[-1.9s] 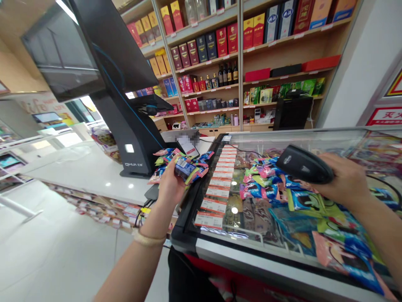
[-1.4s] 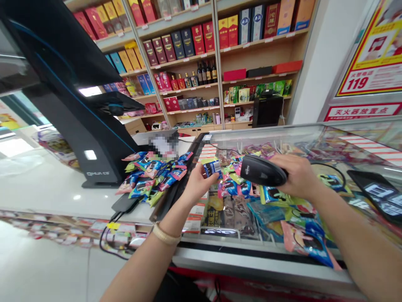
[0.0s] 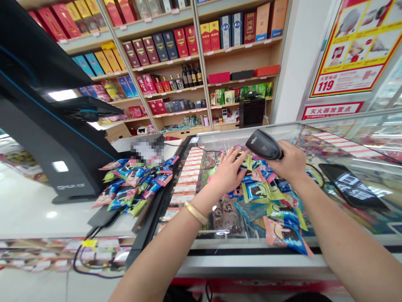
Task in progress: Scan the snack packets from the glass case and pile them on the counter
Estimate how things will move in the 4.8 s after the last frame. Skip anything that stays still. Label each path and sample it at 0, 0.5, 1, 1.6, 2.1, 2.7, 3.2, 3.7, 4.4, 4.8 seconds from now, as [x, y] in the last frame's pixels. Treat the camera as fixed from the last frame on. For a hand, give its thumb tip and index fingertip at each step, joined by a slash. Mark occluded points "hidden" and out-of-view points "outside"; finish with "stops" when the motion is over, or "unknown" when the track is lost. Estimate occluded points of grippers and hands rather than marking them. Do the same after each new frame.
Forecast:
black handheld barcode scanner: [264, 145] [260, 152] [256, 156] [253, 165] [244, 180] [248, 166] [258, 153] [259, 155] [255, 161] [253, 162]
blue and pink snack packet: hidden hidden [126, 198] [160, 189] [192, 182] [199, 177] [225, 173] hidden hidden hidden
blue and green snack packet: hidden hidden hidden hidden [134, 208] [134, 208] [134, 208] [132, 206] [130, 204] [179, 170]
left hand: [244, 170]/[249, 153] [162, 187]/[160, 171] [133, 200]/[126, 186] [150, 174]/[166, 172] [188, 162]/[201, 178] [194, 163]/[202, 166] [233, 179]/[221, 157] [166, 195]/[158, 177] [136, 206]/[134, 205] [177, 163]/[180, 165]
right hand: [265, 154]/[267, 150] [261, 160]/[265, 157] [255, 165]/[260, 161] [253, 170]/[253, 164] [251, 182]/[244, 177] [252, 172]/[248, 165] [258, 159]/[260, 155] [257, 161]/[262, 159] [250, 172]/[256, 161] [249, 173]/[254, 161]

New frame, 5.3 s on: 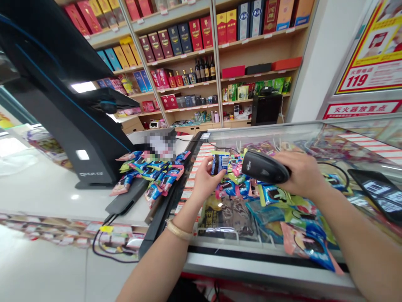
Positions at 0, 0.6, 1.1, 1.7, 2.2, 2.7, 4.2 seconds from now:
black handheld barcode scanner: [264, 168] [267, 162] [278, 150] [278, 154] [275, 157] [272, 165] [272, 159]
blue and green snack packet: [219, 164] [220, 164] [230, 150] [212, 163] [212, 163] [212, 163] hidden
blue and pink snack packet: [155, 191] [155, 191] [155, 191] [155, 191] [153, 193] [183, 167] [219, 157]
left hand: [227, 172]/[218, 162] [226, 170]/[218, 159] [230, 152]/[227, 146] [205, 172]/[199, 153] [156, 198]/[149, 184] [178, 161]/[191, 164] [220, 159]/[218, 148]
right hand: [271, 173]/[265, 165] [271, 170]/[269, 162] [281, 158]/[282, 154] [280, 160]/[282, 155] [275, 164]/[277, 158] [273, 170]/[271, 162] [275, 167]/[272, 160]

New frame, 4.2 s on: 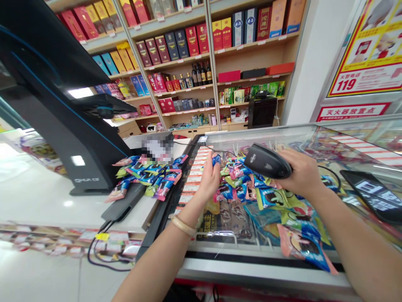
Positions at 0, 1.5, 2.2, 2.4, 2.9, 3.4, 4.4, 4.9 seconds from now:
black handheld barcode scanner: [268, 162] [268, 166] [262, 172] [256, 175] [260, 171] [270, 161] [266, 168] [263, 168]
blue and pink snack packet: [119, 190] [107, 188] [208, 159] [213, 164] [212, 165] hidden hidden hidden
blue and pink snack packet: [180, 160] [180, 160] [180, 160] [180, 160] [180, 160] [180, 160] [184, 159] [185, 151]
left hand: [218, 162]/[216, 152] [111, 189]/[106, 184] [218, 163]/[211, 152] [220, 170]/[215, 156] [217, 168]/[214, 156] [224, 175]/[224, 159] [188, 168]/[189, 164] [187, 157]/[190, 152]
right hand: [270, 170]/[268, 162] [268, 173]/[269, 165] [267, 176]/[260, 170] [264, 179]/[258, 176] [265, 176]/[262, 171] [272, 168]/[271, 163] [268, 174]/[266, 167] [267, 173]/[263, 167]

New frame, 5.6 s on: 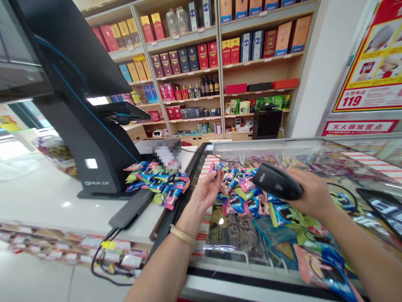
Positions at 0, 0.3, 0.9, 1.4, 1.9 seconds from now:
black handheld barcode scanner: [277, 182] [276, 186] [273, 189] [272, 187] [282, 175]
blue and pink snack packet: [216, 168] [222, 171] [221, 172] [222, 174] hidden
left hand: [213, 173]/[215, 166] [220, 169]/[223, 173] [228, 178]/[225, 170] [228, 179]/[227, 169] [245, 195]/[240, 174]
right hand: [281, 187]/[277, 180] [281, 189]/[275, 182] [276, 195]/[273, 194] [274, 193]/[272, 190] [282, 183]/[280, 172]

